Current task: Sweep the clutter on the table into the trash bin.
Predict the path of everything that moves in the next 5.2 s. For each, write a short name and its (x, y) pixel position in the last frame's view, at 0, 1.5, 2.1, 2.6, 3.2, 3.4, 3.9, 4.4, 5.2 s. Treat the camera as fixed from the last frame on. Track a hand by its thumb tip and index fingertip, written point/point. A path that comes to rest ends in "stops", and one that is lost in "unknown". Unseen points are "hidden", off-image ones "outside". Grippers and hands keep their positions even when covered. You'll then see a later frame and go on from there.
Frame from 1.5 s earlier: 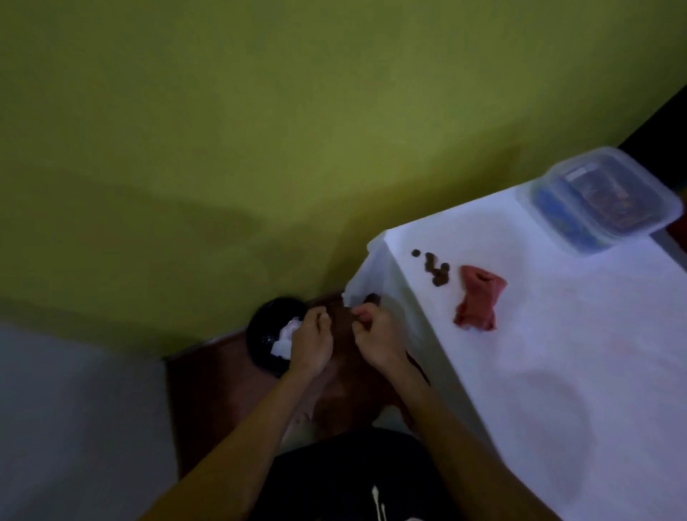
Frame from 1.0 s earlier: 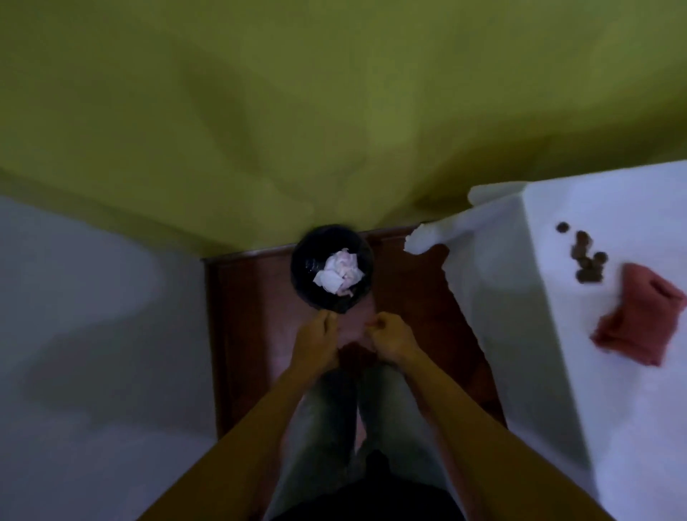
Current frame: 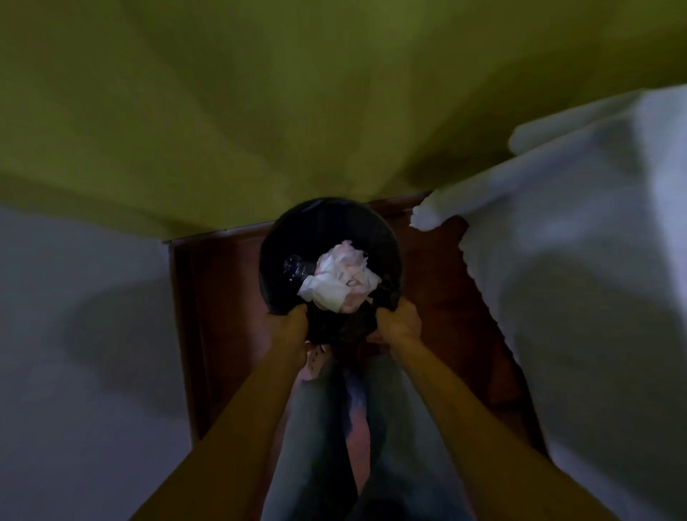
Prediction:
black trash bin: (331, 271) (523, 290) (517, 280) (500, 289) (436, 282) (409, 284) (357, 283) (343, 273) (339, 262)
red rag: hidden outside (630, 222) outside outside outside stops
bunch of small brown food bits: outside outside (628, 312) (546, 324) (475, 313) (456, 315) (388, 308) (366, 287) (351, 268)
left hand: (310, 303)/(302, 301) (454, 341)/(433, 230) (463, 319)/(446, 224) (450, 328)/(425, 240) (376, 359)/(329, 281) (339, 365)/(298, 289) (280, 348)/(230, 281) (278, 308)/(260, 258) (306, 289)/(295, 266)
right hand: (380, 308)/(384, 305) outside outside outside outside (596, 334)/(602, 259) (463, 325)/(485, 246) (413, 295)/(434, 240) (381, 274)/(387, 250)

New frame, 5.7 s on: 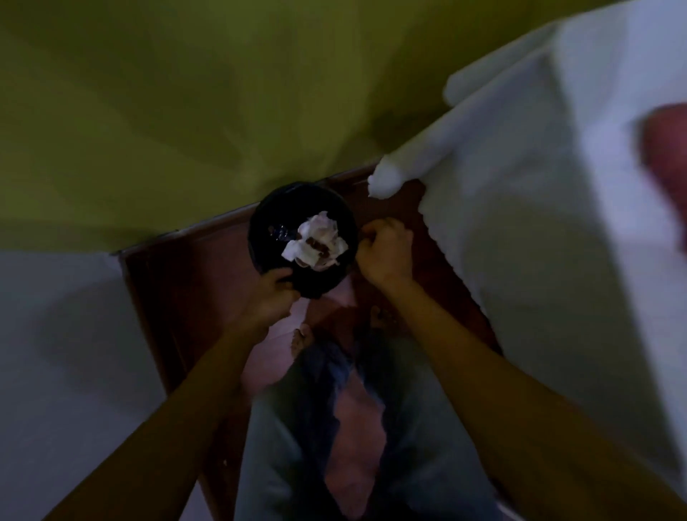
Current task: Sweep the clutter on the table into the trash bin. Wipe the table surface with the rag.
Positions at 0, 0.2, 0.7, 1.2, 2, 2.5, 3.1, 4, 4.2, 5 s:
red rag: (668, 161) (668, 161) (672, 164) (608, 177) (672, 201) (661, 227) outside outside outside outside
left hand: (295, 295)/(291, 273) (339, 291)/(339, 259) (557, 238)/(560, 191) outside outside outside outside outside outside outside
right hand: (370, 244)/(365, 236) (416, 232)/(403, 222) outside outside outside outside outside outside outside outside

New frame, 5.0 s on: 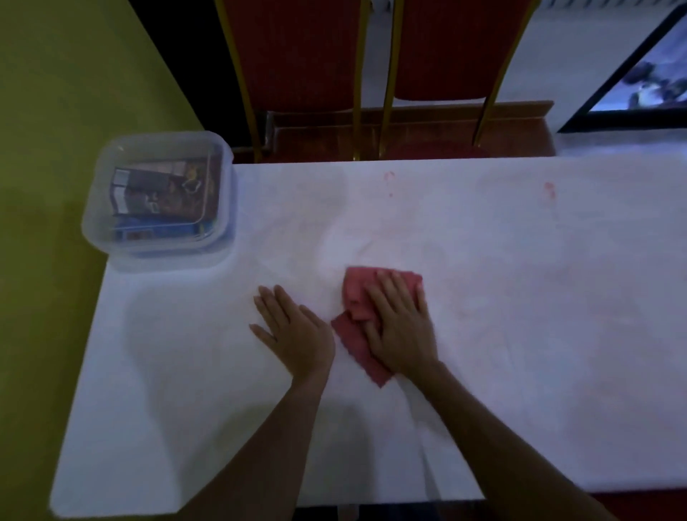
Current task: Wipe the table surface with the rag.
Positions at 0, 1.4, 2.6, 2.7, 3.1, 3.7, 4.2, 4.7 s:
red rag: (375, 316) (279, 225) (354, 211) (327, 264) (428, 193) (470, 290) (403, 395) (479, 384)
left hand: (302, 313)/(280, 294) (304, 302)/(281, 285) (303, 301)/(276, 284) (304, 300)/(276, 285) (302, 301)/(277, 285) (305, 302)/(279, 287) (351, 389)/(334, 354) (447, 393)/(419, 353)
right hand: (365, 321)/(371, 287) (259, 243)/(258, 209) (344, 220)/(349, 190) (314, 278)/(312, 246) (419, 196)/(425, 167) (464, 301)/(470, 264) (417, 421)/(400, 373) (469, 411)/(462, 364)

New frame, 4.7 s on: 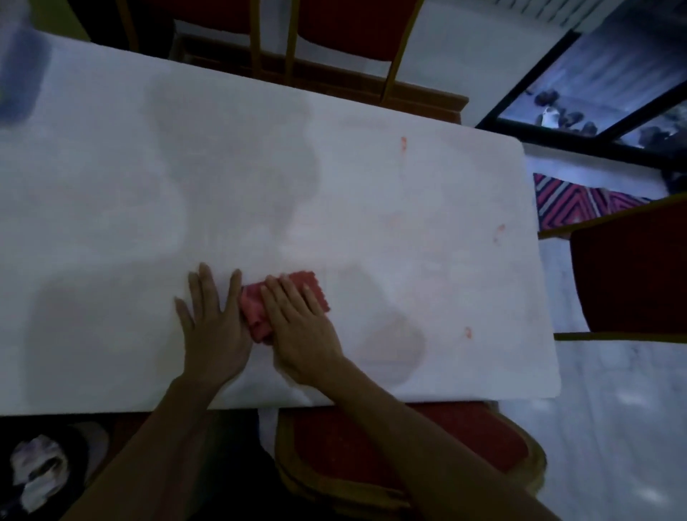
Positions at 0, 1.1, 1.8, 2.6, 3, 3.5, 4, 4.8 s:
red rag: (282, 305) (440, 312) (432, 248) (425, 213) (399, 148) (431, 143) (454, 202) (336, 130)
left hand: (252, 313)/(231, 272) (395, 266)/(376, 240) (367, 218)/(346, 195) (363, 215)/(341, 195) (364, 217)/(344, 194) (362, 218)/(341, 195) (364, 217)/(342, 197) (224, 217)/(189, 197)
right hand: (268, 330)/(267, 283) (429, 326)/(435, 293) (418, 257)/(420, 229) (423, 230)/(412, 202) (387, 155)/(388, 127) (422, 141)/(426, 118) (445, 202)/(446, 181) (327, 138)/(331, 102)

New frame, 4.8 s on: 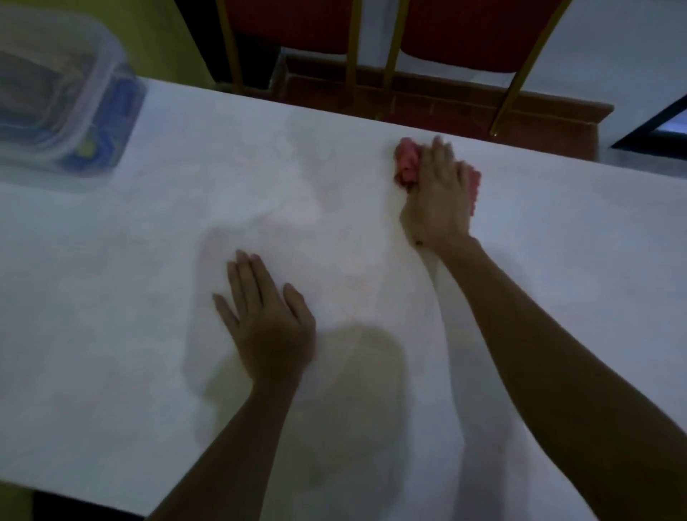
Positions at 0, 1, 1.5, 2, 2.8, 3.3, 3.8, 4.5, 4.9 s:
red rag: (435, 178) (202, 215) (263, 197) (319, 236) (355, 347) (145, 352) (176, 202) (232, 420) (456, 295)
left hand: (282, 291)/(247, 263) (282, 291)/(254, 270) (282, 287)/(247, 260) (281, 290)/(244, 263) (224, 343)/(218, 300) (126, 418)/(82, 400) (122, 420)/(79, 400) (107, 426)/(93, 398) (232, 495)/(196, 467)
right hand: (422, 189)/(432, 142) (206, 236)/(168, 206) (252, 215)/(238, 185) (298, 249)/(302, 216) (349, 362)/(339, 320) (133, 382)/(123, 344) (168, 229)/(159, 192) (233, 447)/(200, 410) (443, 308)/(446, 271)

